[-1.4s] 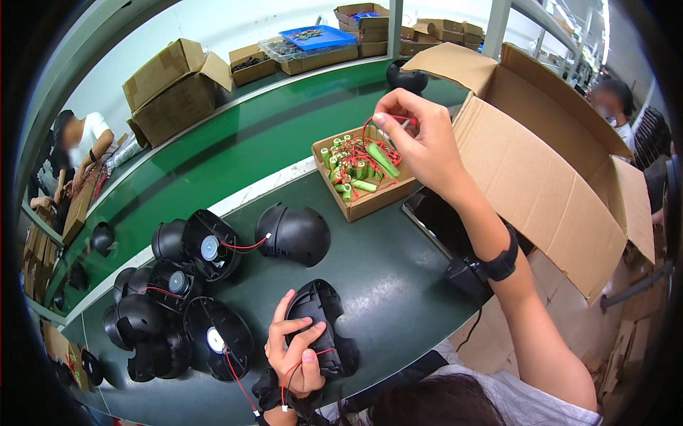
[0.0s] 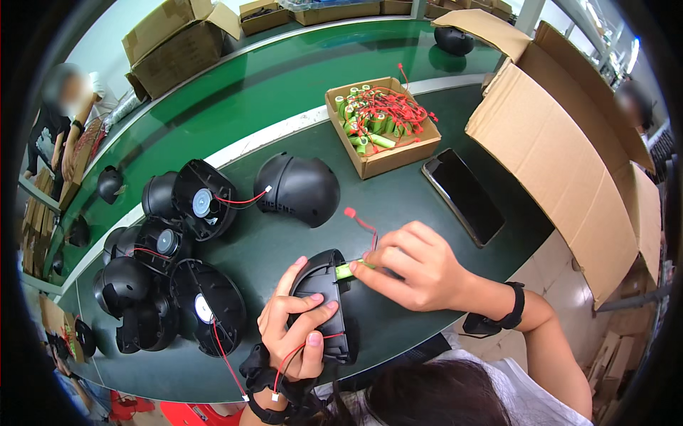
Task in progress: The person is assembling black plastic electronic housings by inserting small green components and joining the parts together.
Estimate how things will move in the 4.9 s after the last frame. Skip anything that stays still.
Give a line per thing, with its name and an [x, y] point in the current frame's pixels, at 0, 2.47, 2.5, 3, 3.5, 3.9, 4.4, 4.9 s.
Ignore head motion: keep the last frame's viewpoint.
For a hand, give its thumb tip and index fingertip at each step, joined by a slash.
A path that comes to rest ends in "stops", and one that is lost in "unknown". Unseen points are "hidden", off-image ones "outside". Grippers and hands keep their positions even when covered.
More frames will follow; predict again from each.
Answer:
black housing half with speaker and wire: [323, 307] [336, 312] [336, 312] [335, 316] [338, 318] [307, 311] [294, 312] [318, 312]
green battery with red lead: [353, 268] [360, 282] [360, 282] [356, 283] [359, 285] [311, 279] [295, 280] hidden
black domed housing cover: [298, 189] [298, 189] [298, 189] [298, 189] [298, 189] [287, 189] [363, 259] [385, 298]
left hand: [319, 330]/[334, 307] [334, 332]/[352, 304] [334, 332]/[351, 304] [327, 327]/[344, 294] [330, 333]/[347, 304] [304, 331]/[308, 298] [290, 333]/[295, 300] [321, 330]/[331, 303]
right hand: [376, 278]/[358, 266] [358, 282]/[327, 253] [358, 286]/[325, 258] [353, 294]/[336, 260] [356, 296]/[331, 268] [286, 218]/[277, 156] [394, 293]/[354, 242] [393, 328]/[401, 304]

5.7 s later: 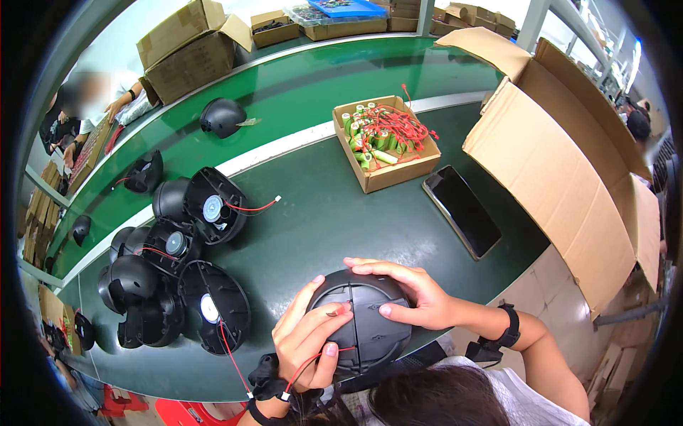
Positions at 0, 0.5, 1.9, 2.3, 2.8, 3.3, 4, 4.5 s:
black housing half with speaker and wire: [332, 322] [327, 326] [328, 332] [341, 317] [259, 83] [243, 114] [287, 90] [287, 90]
black domed housing cover: [381, 319] [377, 323] [378, 327] [385, 308] [292, 82] [271, 113] [320, 87] [320, 87]
black domed housing cover: [222, 117] [222, 117] [222, 117] [222, 117] [222, 117] [222, 117] [296, 135] [287, 190]
black housing half with speaker and wire: [144, 171] [144, 171] [144, 171] [144, 171] [144, 171] [144, 171] [144, 171] [200, 108]
left hand: [336, 340]/[347, 316] [332, 344]/[342, 318] [325, 346]/[343, 322] [332, 334]/[324, 289] [316, 356]/[315, 359] [323, 363]/[319, 364] [327, 362]/[321, 363] [328, 358]/[323, 359]
right hand: [380, 309]/[356, 268] [374, 315]/[347, 274] [358, 296]/[316, 279] [359, 279]/[322, 260] [264, 40]/[273, 34] [257, 83]/[268, 85] [277, 129]/[331, 113] [245, 130]/[228, 99]

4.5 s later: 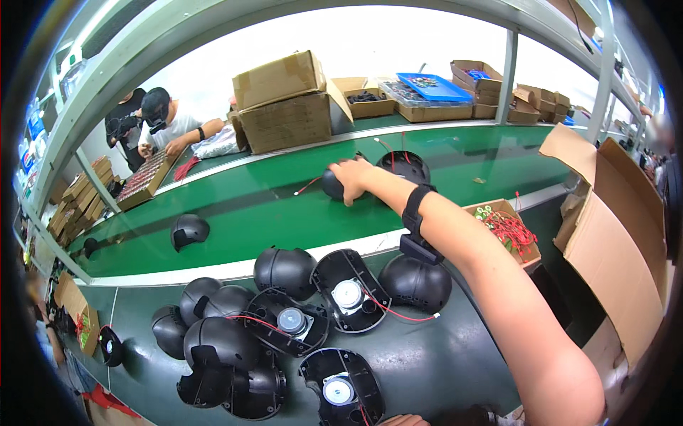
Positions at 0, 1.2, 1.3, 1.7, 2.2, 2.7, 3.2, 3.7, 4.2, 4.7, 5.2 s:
black housing half with speaker and wire: [339, 182] [465, 395] [465, 396] [453, 399] [458, 396] [454, 386] [473, 393] [470, 394] stops
green battery with red lead: [499, 257] [499, 257] [499, 257] [499, 257] [499, 257] [499, 257] [499, 257] [497, 247] [589, 208] [545, 205] [536, 235]
left hand: outside [481, 425]/[440, 387] outside/[460, 391] outside/[470, 423] outside/[463, 405] [472, 413]/[472, 396] [486, 417]/[471, 399] [478, 416]/[465, 401] [467, 411]/[464, 395] [468, 413]/[462, 398] [471, 415]/[461, 400]
right hand: [351, 205]/[334, 169] [509, 380]/[496, 361] [495, 378]/[491, 354] [474, 381]/[473, 376] [497, 402]/[496, 395] outside/[506, 413] [501, 249]/[503, 247] [512, 250]/[508, 243] [582, 223]/[573, 208] [544, 217]/[538, 207] [540, 243]/[534, 237]

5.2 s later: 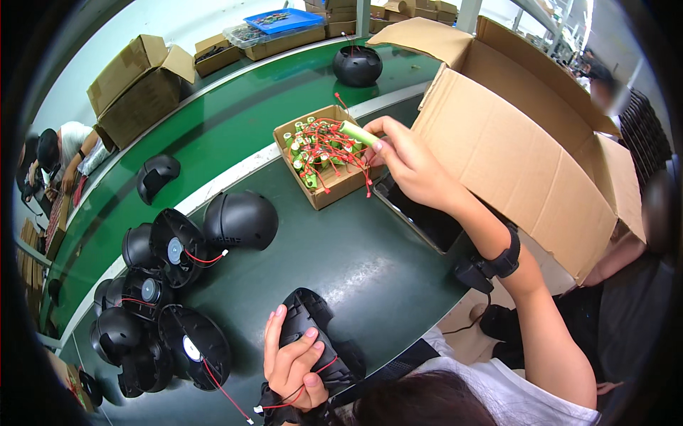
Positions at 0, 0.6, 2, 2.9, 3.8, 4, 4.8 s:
black housing half with speaker and wire: [318, 339] [311, 340] [311, 343] [329, 347] [332, 347] stops
green battery with red lead: [360, 134] [349, 253] [321, 313] [343, 315] hidden hidden [343, 317]
left hand: [314, 368]/[320, 346] [306, 371]/[315, 351] [300, 372]/[323, 352] [337, 372]/[343, 358] [330, 363]/[344, 336] [334, 364]/[349, 335] [324, 364]/[345, 338]
right hand: [376, 142]/[364, 138] [371, 252]/[359, 235] [340, 320]/[334, 314] [353, 320]/[316, 298] [365, 332]/[372, 325] [364, 328]/[349, 321] [347, 327]/[320, 306]

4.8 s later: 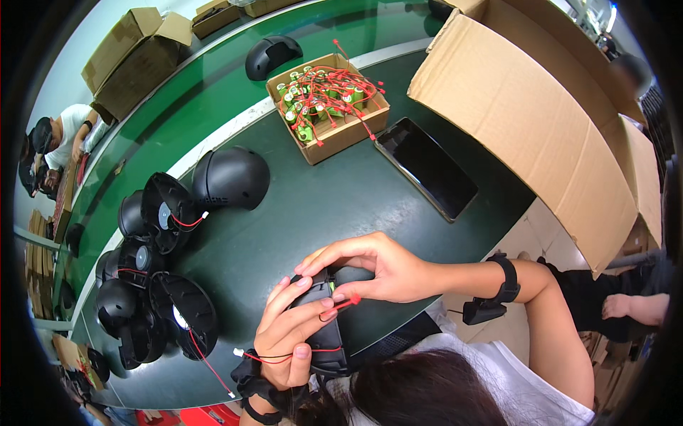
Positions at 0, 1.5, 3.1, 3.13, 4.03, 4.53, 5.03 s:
black housing half with speaker and wire: [322, 322] [283, 302] [292, 313] [292, 312] [298, 316] [291, 316] [269, 310]
green battery with red lead: [332, 288] [296, 291] hidden hidden hidden hidden hidden
black domed housing cover: [272, 55] [314, 48] [335, 307] [335, 306] [322, 314] [314, 315] [279, 286]
left hand: [306, 341]/[334, 311] [279, 349]/[298, 313] [283, 331]/[306, 301] [285, 331]/[306, 300] [291, 334]/[313, 304] [281, 333]/[292, 294] [278, 338]/[239, 260]
right hand: [338, 298]/[308, 273] [321, 44]/[301, 33] [341, 288]/[304, 238] [341, 290]/[304, 240] [340, 273]/[291, 258] [330, 265]/[288, 256] [354, 246]/[318, 215]

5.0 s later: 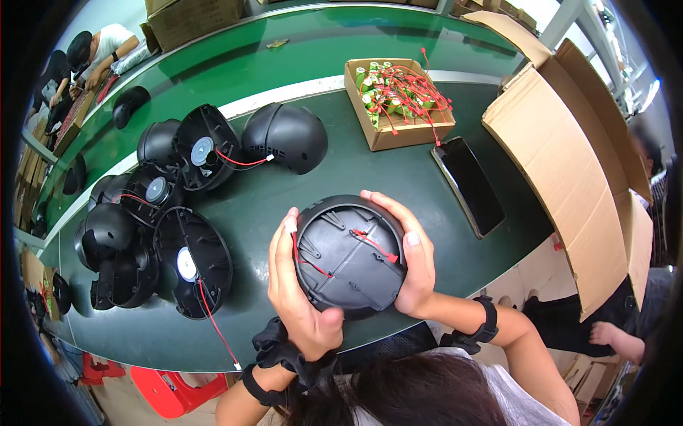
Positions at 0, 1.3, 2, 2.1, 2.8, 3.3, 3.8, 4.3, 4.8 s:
black housing half with speaker and wire: [329, 272] [336, 283] [271, 48] [348, 32] stops
black domed housing cover: [371, 242] [375, 272] [297, 45] [376, 34] stops
black housing half with speaker and wire: [75, 174] [75, 174] [75, 174] [75, 174] [75, 174] [98, 144] [90, 126] [313, 263] [310, 267]
left hand: [330, 305]/[287, 216] [315, 302]/[295, 215] [335, 302]/[331, 305] [338, 304]/[330, 311] [351, 308]/[338, 313] [363, 303]/[366, 295] [340, 317]/[331, 316] [341, 311]/[325, 263] [343, 319]/[324, 271]
right hand: [412, 231]/[375, 195] [384, 311]/[329, 225] [273, 71]/[289, 11] [276, 76]/[294, 17] [132, 116]/[119, 104] [130, 133]/[131, 129] [194, 124]/[221, 127] [340, 269]/[344, 274] [353, 300]/[352, 285]

